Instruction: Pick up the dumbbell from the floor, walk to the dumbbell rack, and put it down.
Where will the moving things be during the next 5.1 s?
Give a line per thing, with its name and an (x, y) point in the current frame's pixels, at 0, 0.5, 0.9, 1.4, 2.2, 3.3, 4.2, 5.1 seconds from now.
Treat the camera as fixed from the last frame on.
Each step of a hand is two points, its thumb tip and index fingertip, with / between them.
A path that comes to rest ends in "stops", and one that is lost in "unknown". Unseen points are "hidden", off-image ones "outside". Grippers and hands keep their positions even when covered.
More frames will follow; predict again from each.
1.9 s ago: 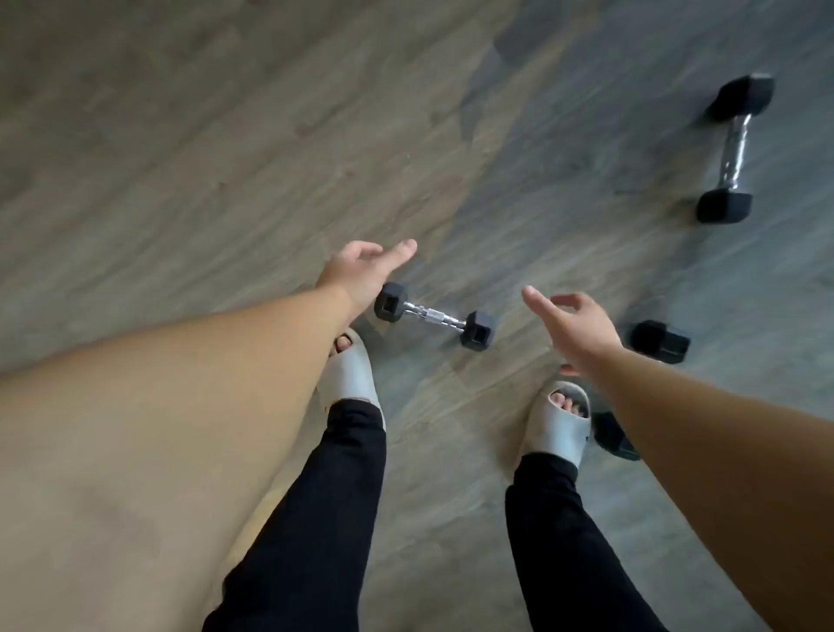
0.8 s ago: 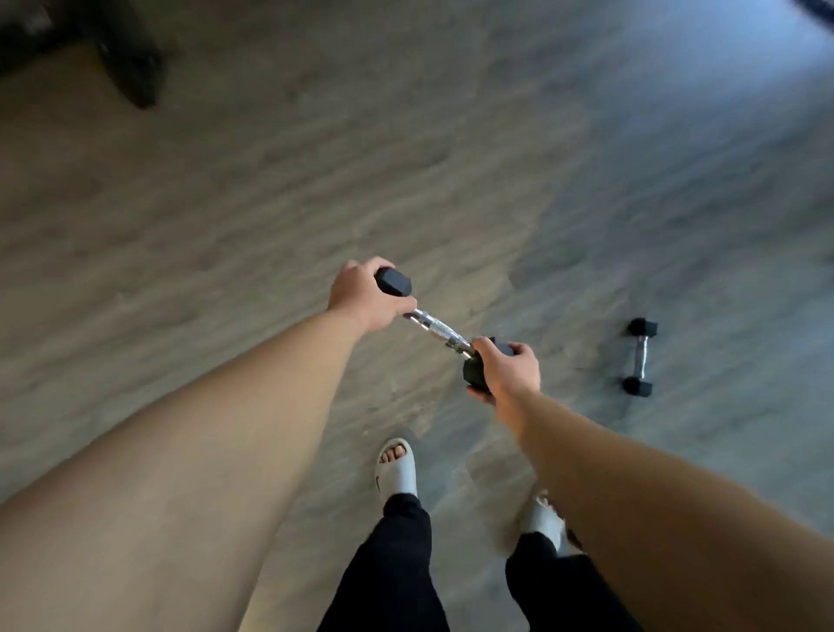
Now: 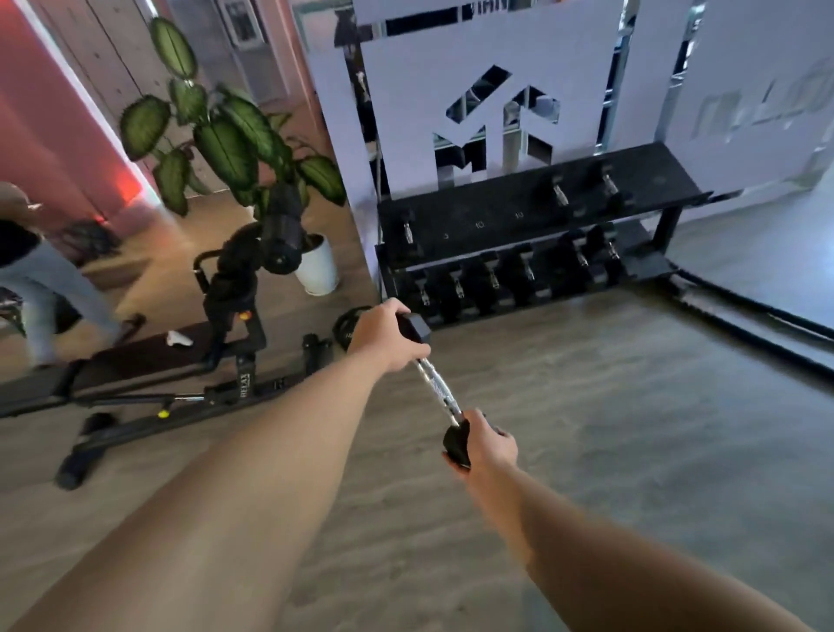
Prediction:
small black hex dumbbell: (438, 387) (420, 259) (429, 219) (442, 196) (444, 223) (444, 232) stops
black hex dumbbell with chrome handle: (409, 235) (409, 235) (409, 235) (409, 235) (409, 235) (409, 232) (418, 212) (494, 193)
left hand: (429, 348)/(411, 314) (418, 233)/(411, 211) (428, 198)/(425, 181) (441, 176)/(438, 162) (442, 205)/(443, 195) (409, 225)/(414, 216) (417, 204)/(423, 197) (491, 186)/(495, 177)
right hand: (460, 410)/(470, 423) (432, 283)/(433, 293) (436, 237)/(439, 247) (447, 212)/(450, 217) (448, 230)/(458, 239) (417, 240)/(427, 253) (424, 227)/(431, 235) (499, 209)/(506, 217)

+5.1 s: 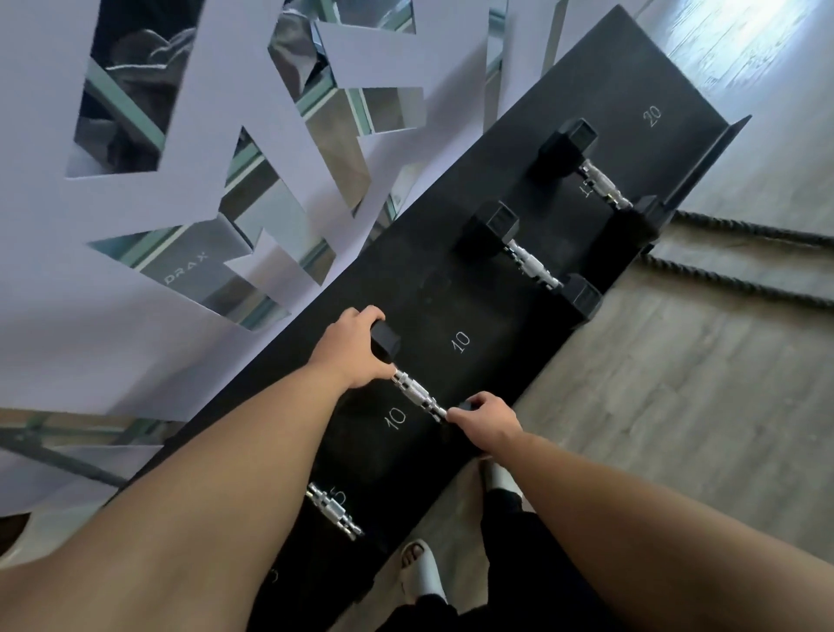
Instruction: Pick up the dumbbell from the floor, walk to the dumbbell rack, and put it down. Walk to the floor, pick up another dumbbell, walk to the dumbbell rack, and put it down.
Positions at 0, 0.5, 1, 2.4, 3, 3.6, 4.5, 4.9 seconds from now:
black hex dumbbell with chrome handle: (418, 394) (458, 356) (478, 338) (474, 343) stops
left hand: (394, 370)/(383, 321) (440, 329)/(430, 284) (452, 310)/(441, 269) (440, 332)/(430, 277) (467, 349)/(461, 339) outside unknown
right hand: (445, 412)/(462, 405) (487, 371)/(502, 366) (499, 368)/(527, 356) (497, 372)/(529, 357) (663, 408)/(660, 418) outside unknown

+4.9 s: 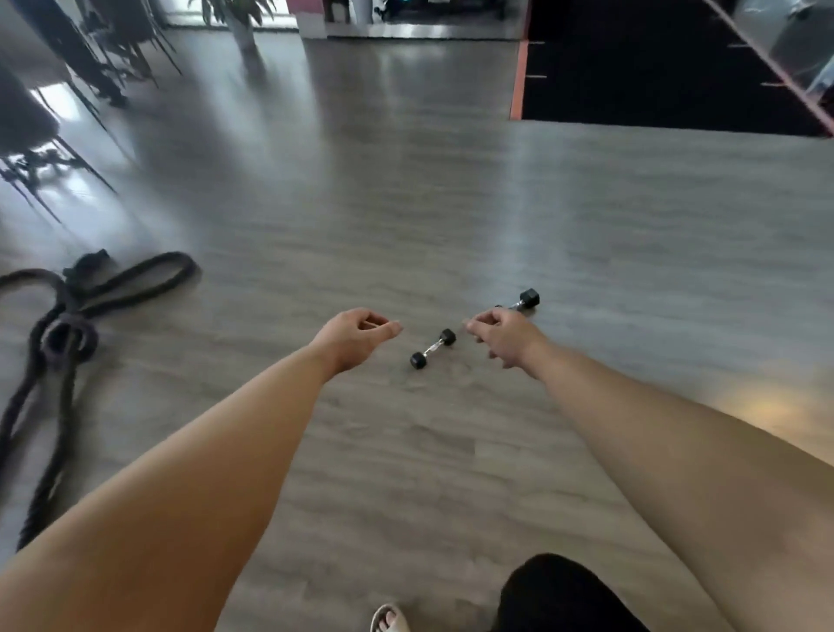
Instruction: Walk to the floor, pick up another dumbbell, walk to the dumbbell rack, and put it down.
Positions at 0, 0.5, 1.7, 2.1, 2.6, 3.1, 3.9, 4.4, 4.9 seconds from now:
small black hex dumbbell: (433, 348) (433, 348) (433, 348) (433, 348) (376, 291) (223, 180) outside hidden hidden
left hand: (405, 321)/(392, 330) (439, 245)/(428, 256) (415, 326)/(401, 339) (424, 349)/(414, 357) (364, 297)/(351, 303) (202, 204)/(163, 216) outside unknown
right hand: (464, 318)/(474, 326) (494, 245)/(503, 251) (429, 318)/(438, 316) (438, 339)/(443, 335) (382, 284)/(388, 282) (224, 179)/(227, 179) outside unknown

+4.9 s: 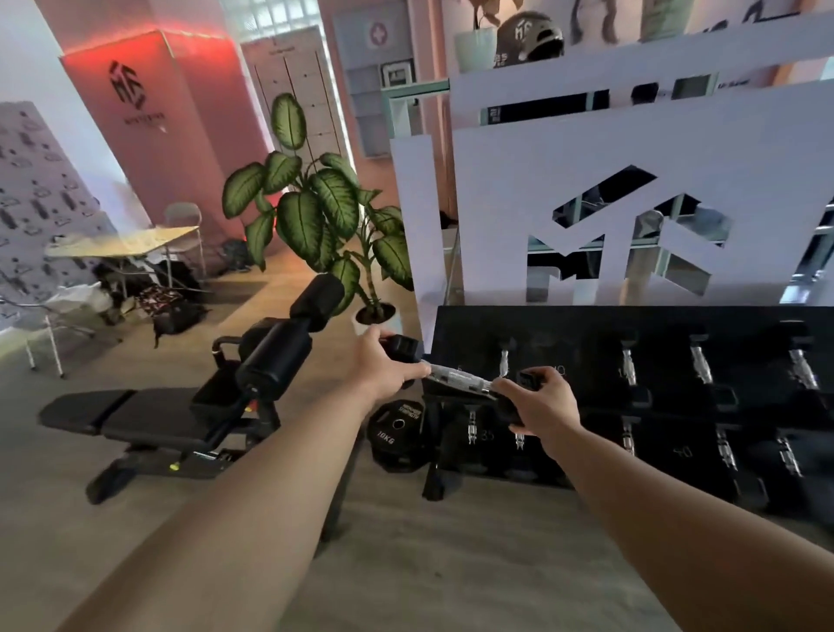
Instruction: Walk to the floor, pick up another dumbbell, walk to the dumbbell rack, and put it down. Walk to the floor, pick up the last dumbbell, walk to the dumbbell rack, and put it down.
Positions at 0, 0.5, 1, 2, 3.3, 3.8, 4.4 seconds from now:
small black hex dumbbell: (460, 379) (432, 337) (437, 319) (455, 343) (434, 302) hidden hidden
left hand: (429, 370)/(397, 337) (421, 325)/(411, 301) (431, 311)/(427, 292) (454, 342)/(464, 329) (530, 266)/(536, 277) (607, 337)/(640, 364) unknown
right hand: (490, 382)/(517, 376) (456, 351)/(481, 357) (452, 338)/(472, 350) (457, 368)/(473, 383) (552, 285)/(554, 297) (656, 509)/(639, 536) unknown

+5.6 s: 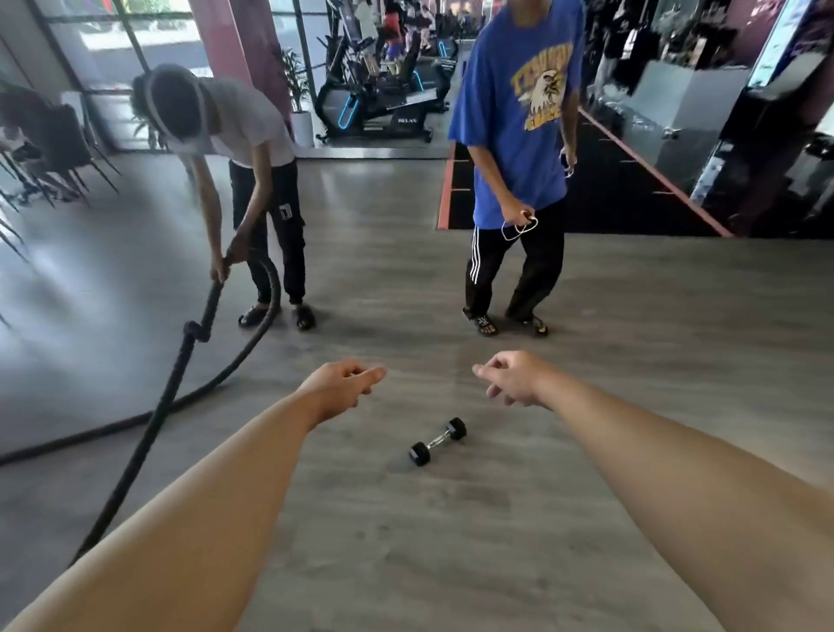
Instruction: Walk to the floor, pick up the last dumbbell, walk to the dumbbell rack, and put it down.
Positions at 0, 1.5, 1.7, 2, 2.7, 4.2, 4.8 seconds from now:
larger black hex dumbbell: (438, 442) (438, 442) (438, 442) (438, 441) (377, 380) hidden hidden
left hand: (385, 364)/(376, 381) (402, 390)/(403, 402) (411, 418)/(409, 437) (428, 439)/(414, 451) (361, 381)/(345, 392) unknown
right hand: (473, 367)/(487, 381) (438, 388)/(446, 390) (438, 411)/(450, 412) (442, 429)/(449, 426) (385, 370)/(393, 367) outside unknown

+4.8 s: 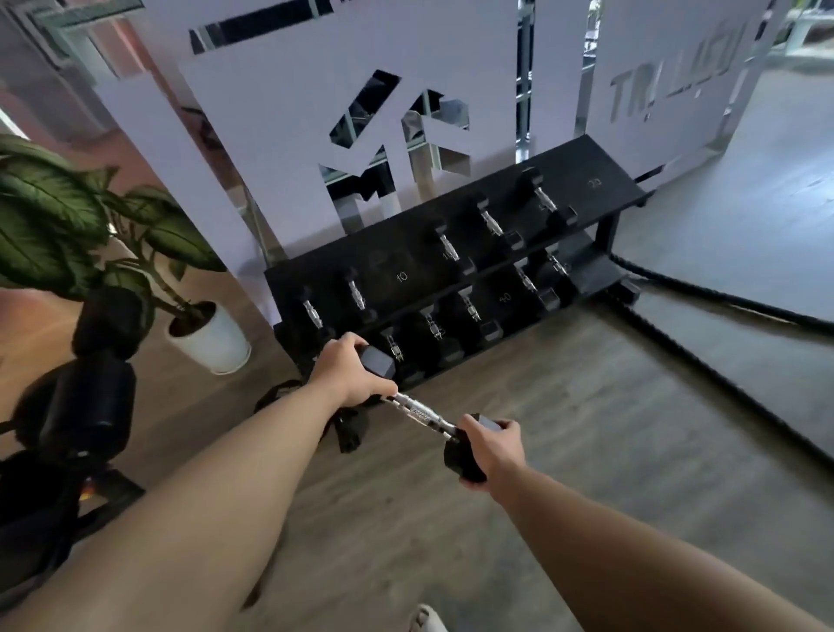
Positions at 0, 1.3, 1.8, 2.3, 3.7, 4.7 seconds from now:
larger black hex dumbbell: (422, 413) (393, 250) (394, 261) (398, 267) stops
left hand: (399, 389)/(367, 348) (384, 236)/(382, 216) (386, 253)/(387, 237) (391, 255)/(394, 240) (336, 261)/(336, 257) (304, 300)/(310, 286)
right hand: (457, 422)/(483, 424) (407, 258)/(422, 271) (394, 273)/(412, 269) (395, 293)/(409, 285) (360, 297)/(381, 301) (312, 332)/(336, 333)

